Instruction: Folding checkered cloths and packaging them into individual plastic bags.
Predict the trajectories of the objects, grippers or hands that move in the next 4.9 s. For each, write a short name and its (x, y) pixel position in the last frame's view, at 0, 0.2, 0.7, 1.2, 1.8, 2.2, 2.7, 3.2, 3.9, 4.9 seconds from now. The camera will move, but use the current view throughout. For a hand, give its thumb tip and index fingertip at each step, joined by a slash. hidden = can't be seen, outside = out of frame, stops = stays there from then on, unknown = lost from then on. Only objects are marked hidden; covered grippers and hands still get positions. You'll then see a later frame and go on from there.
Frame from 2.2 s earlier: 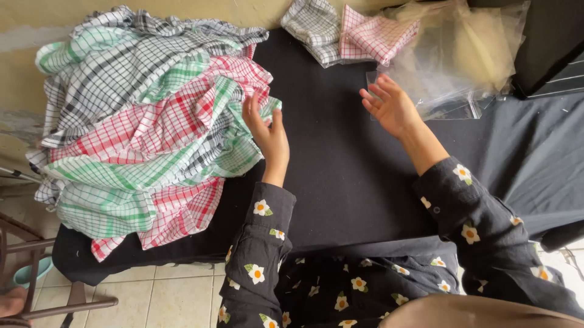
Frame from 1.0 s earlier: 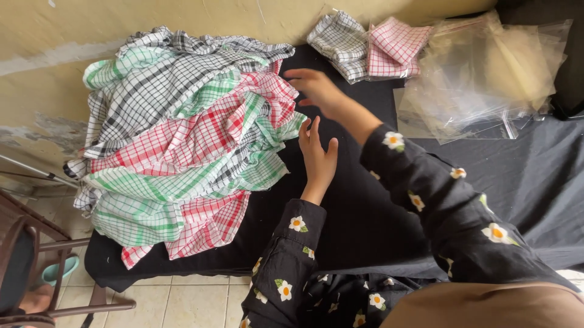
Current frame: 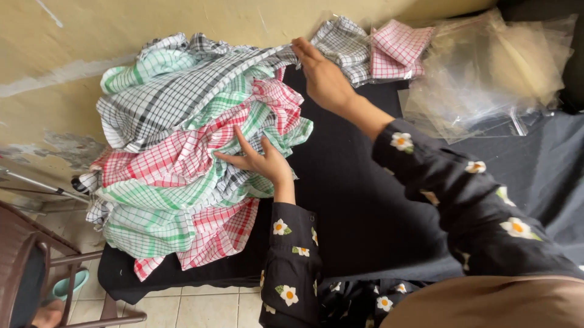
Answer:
black and white checkered cloth: (187, 44) (187, 44) (187, 44) (187, 44) (227, 64) (194, 52) (360, 83) (404, 105) (399, 139) (405, 92)
black and white checkered cloth: (178, 98) (190, 97) (199, 111) (209, 114) (197, 121) stops
left hand: (260, 137)/(234, 127) (265, 138)/(233, 128) (270, 133)/(270, 114) (295, 127)/(303, 127) (233, 65)/(212, 70) (141, 67)/(139, 38) (420, 101)/(449, 76) (347, 145)/(338, 120) (283, 126)/(293, 126) (318, 142)/(289, 123)
right hand: (310, 68)/(293, 44) (352, 82)/(332, 53) (336, 159)/(314, 143) (316, 160)/(301, 137) (344, 140)/(343, 125) (343, 136)/(338, 131) (365, 114)/(387, 81) (455, 77)/(422, 87) (465, 72)/(457, 88) (438, 86)/(442, 81)

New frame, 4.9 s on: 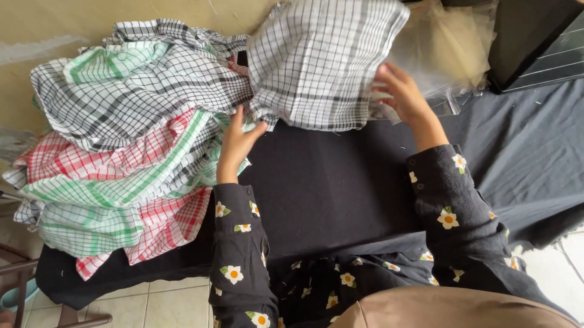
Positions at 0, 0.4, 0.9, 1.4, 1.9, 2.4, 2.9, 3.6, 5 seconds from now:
black and white checkered cloth: (321, 64) (310, 86) (310, 82) (320, 121) (323, 144) (325, 142) (330, 131) (328, 128) (329, 142)
left hand: (268, 125)/(240, 106) (249, 115)/(248, 114) (257, 126)/(247, 113) (250, 155)/(251, 152) (261, 128)/(261, 132) (274, 125)/(260, 114) (261, 138)/(245, 139) (249, 121)/(244, 108) (241, 153)/(238, 145)
right hand: (380, 65)/(387, 62) (380, 87)/(400, 59) (346, 121)/(347, 115) (398, 116)/(387, 104) (374, 93)/(377, 93) (375, 98)/(377, 94) (417, 92)/(408, 85) (401, 78)/(394, 76) (404, 128)/(422, 126)

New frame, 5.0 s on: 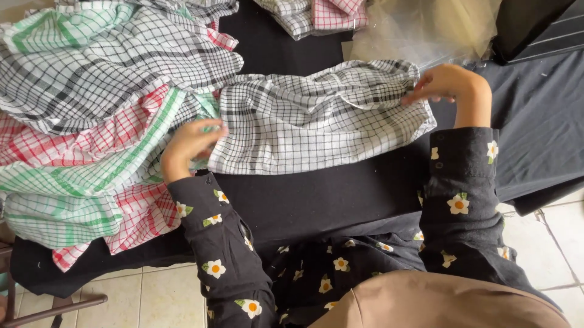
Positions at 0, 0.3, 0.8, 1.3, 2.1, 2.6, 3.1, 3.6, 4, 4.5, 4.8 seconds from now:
black and white checkered cloth: (321, 118) (322, 119) (329, 117) (323, 115) (321, 115) (319, 107) (313, 93) (311, 92) (319, 93) stops
left hand: (227, 131)/(224, 122) (231, 99)/(223, 82) (257, 94)/(248, 96) (232, 105)/(240, 108) (236, 97)/(233, 90) (214, 89)/(204, 78) (226, 92)/(224, 77) (243, 110)/(244, 98) (247, 121)/(245, 103) (240, 155)/(244, 150) (240, 150)/(244, 151)
right hand: (401, 103)/(419, 100) (399, 82)/(401, 74) (407, 60)/(406, 58) (387, 77)/(390, 49) (385, 64)/(393, 52) (405, 48)/(409, 39) (416, 52)/(410, 53) (406, 84)/(411, 71) (454, 88)/(438, 87) (417, 85)/(438, 86) (407, 101)/(432, 99)

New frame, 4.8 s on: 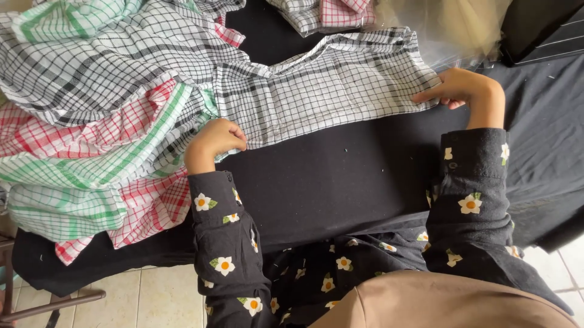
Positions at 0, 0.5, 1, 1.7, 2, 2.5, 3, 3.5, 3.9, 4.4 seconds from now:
black and white checkered cloth: (324, 89) (351, 61) (330, 106) (327, 100) (325, 100) (322, 92) (322, 92) (321, 91) (326, 91) (318, 93)
left hand: (244, 148)/(248, 149) (223, 98)/(226, 94) (233, 134)/(255, 129) (252, 143)/(241, 123) (245, 143)/(239, 119) (220, 97)/(211, 76) (227, 114)/(232, 89) (224, 112)/(221, 85) (243, 110)/(221, 82) (254, 83)/(222, 55)
right hand: (412, 102)/(438, 100) (464, 39)/(462, 6) (408, 100)/(397, 95) (409, 101)/(430, 46) (424, 108)/(413, 67) (433, 51)/(427, 56) (400, 63)/(420, 49) (414, 45)/(421, 43) (412, 40)/(426, 42) (341, 62)/(338, 57)

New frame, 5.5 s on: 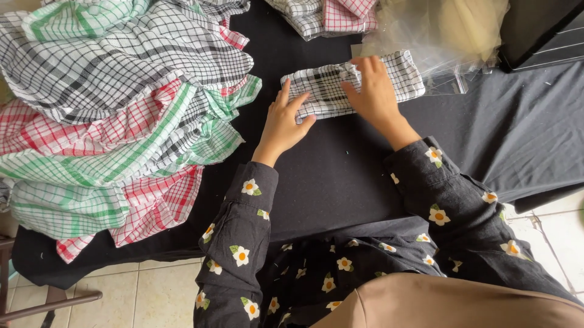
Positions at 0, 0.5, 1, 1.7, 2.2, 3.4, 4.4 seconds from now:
black and white checkered cloth: (342, 88) (341, 83) (326, 82) (333, 95) (339, 94) (338, 107) (338, 107)
clear plastic bag: hidden hidden hidden hidden hidden (373, 52) (290, 89)
left hand: (313, 116)/(310, 94) (319, 100)/(275, 60) (321, 131)/(316, 74) (329, 116)/(326, 93) (330, 117)/(326, 96) (316, 109)/(306, 83) (247, 82)/(266, 67)
right hand: (343, 82)/(352, 63) (315, 96)/(306, 69) (369, 76)/(328, 61) (350, 95)/(342, 65) (354, 84)/(358, 59) (361, 60)/(354, 41) (332, 88)/(336, 73)

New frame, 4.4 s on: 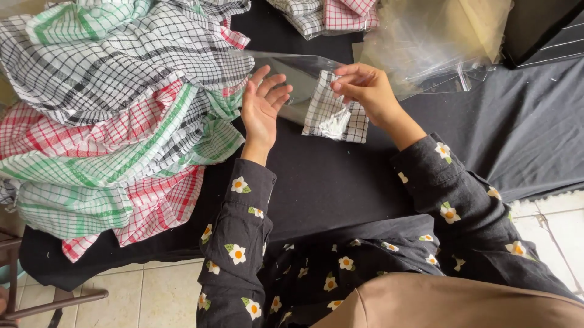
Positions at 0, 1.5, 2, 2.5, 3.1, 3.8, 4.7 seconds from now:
black and white checkered cloth: (338, 109) (338, 109) (340, 113) (341, 77) (325, 91) (327, 90) (326, 114)
clear plastic bag: (292, 89) (285, 68) (242, 55) (252, 63) (255, 70) (260, 71) (267, 78)
left hand: (249, 82)/(267, 67) (277, 83)/(281, 74) (263, 79)/(262, 72) (260, 78)/(259, 71) (265, 81)/(260, 62) (275, 84)/(271, 63) (289, 96)/(281, 62)
right hand: (334, 87)/(338, 72) (315, 115)/(302, 114) (340, 117)/(316, 109) (351, 70)/(345, 62) (345, 69)/(327, 76) (343, 67)/(335, 73) (327, 90)/(321, 96)

